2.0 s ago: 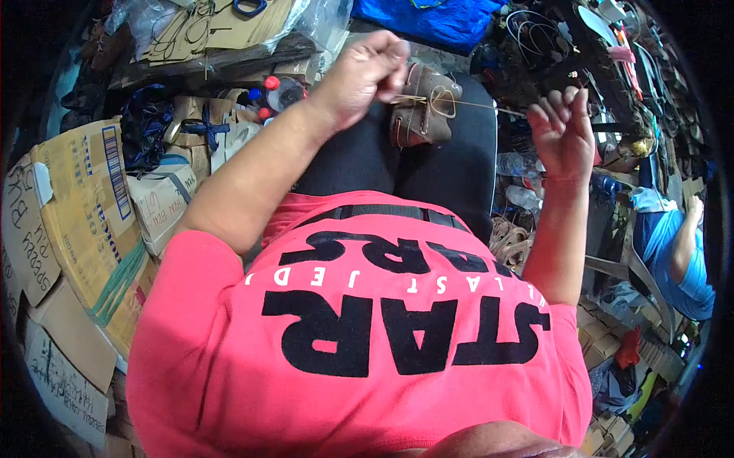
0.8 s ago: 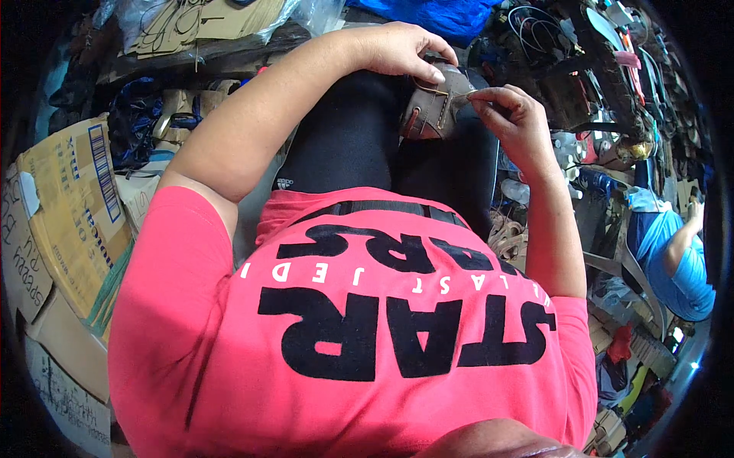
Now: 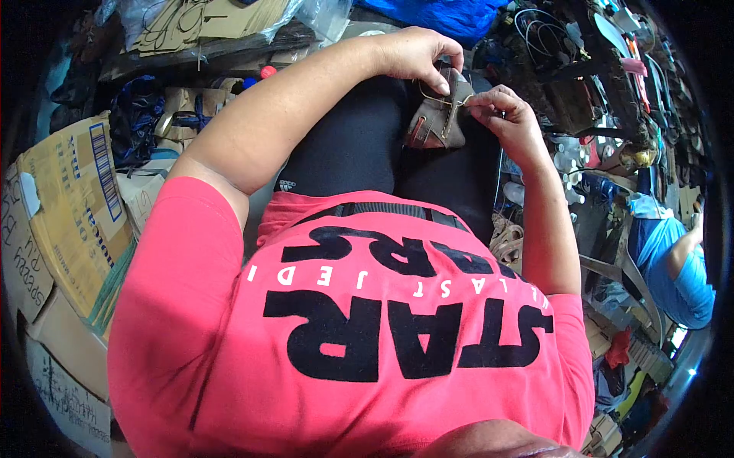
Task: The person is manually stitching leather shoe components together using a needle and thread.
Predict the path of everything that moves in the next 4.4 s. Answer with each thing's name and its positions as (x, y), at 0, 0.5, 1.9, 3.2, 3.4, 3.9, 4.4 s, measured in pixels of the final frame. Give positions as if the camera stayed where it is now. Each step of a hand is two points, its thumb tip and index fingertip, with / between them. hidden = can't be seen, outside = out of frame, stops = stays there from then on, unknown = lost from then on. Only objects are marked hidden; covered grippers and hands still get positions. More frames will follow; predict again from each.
tan thread with needles: (450, 102) (448, 103) (450, 101) (455, 99) (457, 98) (452, 100) (450, 117)
left hand: (444, 92)/(453, 73) (443, 93)/(455, 74) (419, 92)/(437, 90) (433, 92)/(428, 87) (423, 87)/(416, 83) (436, 97)/(432, 91) (419, 107)/(414, 101)
right hand: (474, 112)/(467, 102) (463, 113)/(464, 104) (477, 119)/(465, 103) (469, 114)/(475, 114) (494, 111)/(495, 109) (458, 108)/(465, 104) (463, 130)/(473, 127)

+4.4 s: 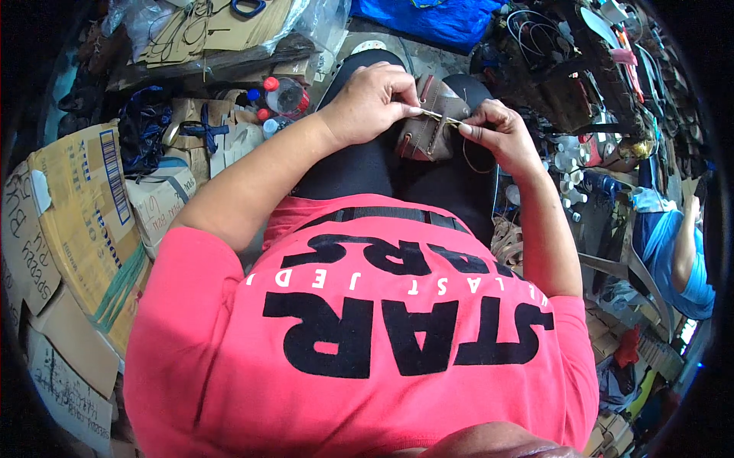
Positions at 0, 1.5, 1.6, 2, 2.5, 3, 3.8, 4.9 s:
tan thread with needles: (445, 119) (430, 111) (433, 112) (437, 109) (436, 121) (434, 118) (435, 120) (440, 122)
left hand: (415, 111)/(409, 105) (325, 21)/(332, 30) (322, 26)/(327, 35) (353, 56)/(359, 50) (428, 111)/(439, 91) stops
right hand: (459, 132)/(468, 128) (544, 82)/(535, 85) (545, 85)/(537, 89) (529, 112)/(518, 100) (470, 119)/(465, 99) (466, 130)/(466, 119) (466, 130)/(463, 119) (456, 124)/(454, 116)

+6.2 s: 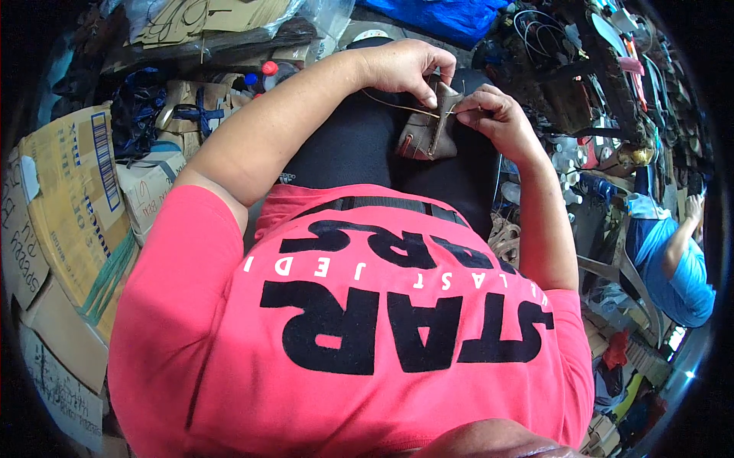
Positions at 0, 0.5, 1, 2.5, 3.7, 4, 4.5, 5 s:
tan thread with needles: (440, 114) (442, 114) (438, 113) (429, 103) (435, 122) (433, 106) (438, 105) (436, 127)
left hand: (430, 105)/(441, 88) (428, 80)/(446, 73) (410, 105)/(421, 99) (418, 105)/(418, 93) (387, 109)/(396, 109) (317, 45)/(317, 50) (348, 94)/(326, 84) (376, 102)/(389, 81)
right hand: (460, 120)/(457, 110) (455, 126)/(456, 116) (465, 117)/(456, 108) (447, 111)/(445, 99) (480, 131)/(477, 127) (568, 114)/(560, 111) (510, 144)/(519, 144) (495, 154)/(501, 129)

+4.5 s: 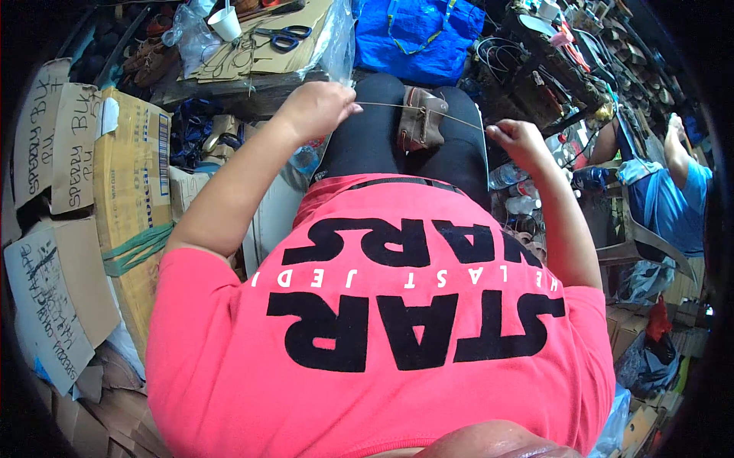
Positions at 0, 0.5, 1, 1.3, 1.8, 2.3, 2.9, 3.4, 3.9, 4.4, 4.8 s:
brown leather shoe upper: (421, 119) (423, 131) (428, 134) (438, 132) (438, 131) (438, 131) (435, 131) stops
tan thread with needles: (424, 110) (427, 129) (439, 132) (451, 124) (451, 125) (449, 126) (446, 128) stops
left hand: (361, 109)/(345, 104) (381, 114)/(388, 100) (431, 124)/(442, 110) (440, 124)/(448, 110) (441, 123)/(449, 111) (441, 124)/(448, 111) (437, 121)/(445, 110) (419, 97)/(438, 90) (423, 110)/(428, 106) (423, 116)/(430, 115) (422, 114)/(433, 113)
right hand: (486, 130)/(495, 132) (478, 142)/(478, 125) (451, 129)/(450, 115) (489, 130)/(482, 117) (467, 131)/(466, 125) (460, 131)/(460, 127) (455, 131)/(456, 126) (460, 137)/(455, 125) (465, 130)/(454, 121) (465, 134)/(453, 123) (459, 133)/(451, 123)

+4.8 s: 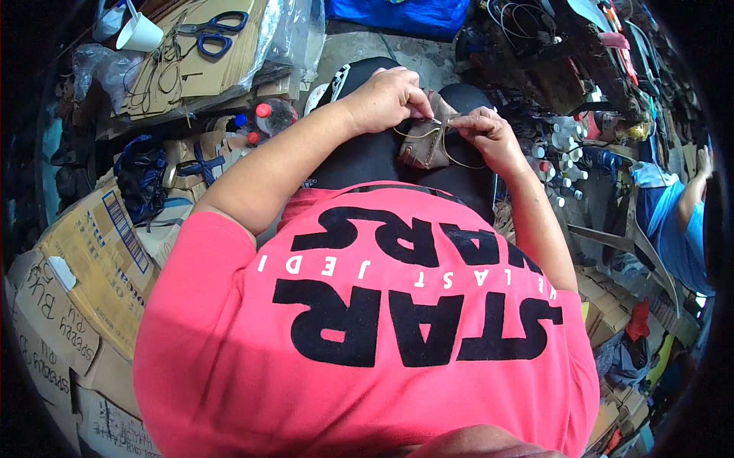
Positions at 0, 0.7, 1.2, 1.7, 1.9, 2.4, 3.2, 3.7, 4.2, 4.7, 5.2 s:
tan thread with needles: (440, 128) (441, 123) (440, 120) (440, 121) (440, 119) (444, 133) (436, 120) (449, 118) (450, 116) (442, 125) (443, 125)
left hand: (414, 113)/(429, 114) (428, 119)/(428, 109) (419, 113)/(425, 104) (430, 112)/(431, 106) (420, 109)/(418, 103) (420, 124)/(427, 122) (312, 34)/(313, 43) (436, 101)/(446, 87) (437, 105)/(443, 95) (431, 121)/(438, 108) (428, 119)/(438, 103)
right hand: (461, 135)/(452, 123) (446, 127)/(447, 117) (451, 128)/(450, 117) (446, 122)/(450, 120) (458, 126)/(463, 123) (463, 133)/(457, 130) (566, 116)/(561, 126) (472, 134)/(472, 125) (466, 124)/(463, 115) (451, 132)/(449, 125) (453, 133)/(453, 126)

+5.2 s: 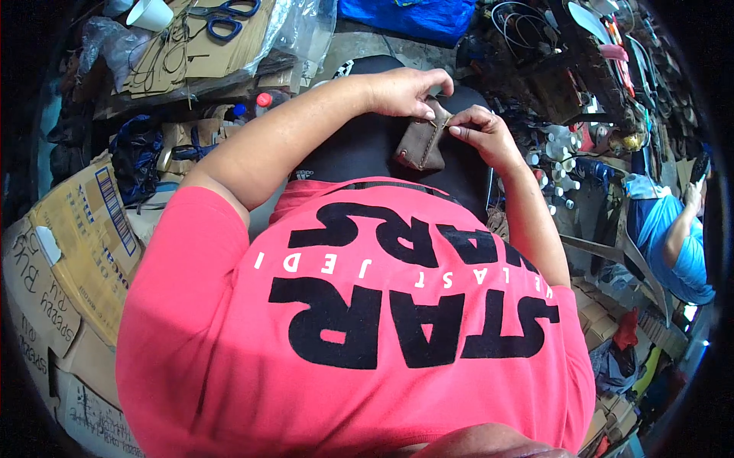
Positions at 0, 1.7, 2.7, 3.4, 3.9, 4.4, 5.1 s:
left hand: (428, 118)/(437, 103) (428, 123)/(436, 112) (414, 123)/(422, 118) (409, 124)/(423, 119) (409, 122)/(421, 115) (427, 127)/(426, 118) (414, 115)/(420, 113)

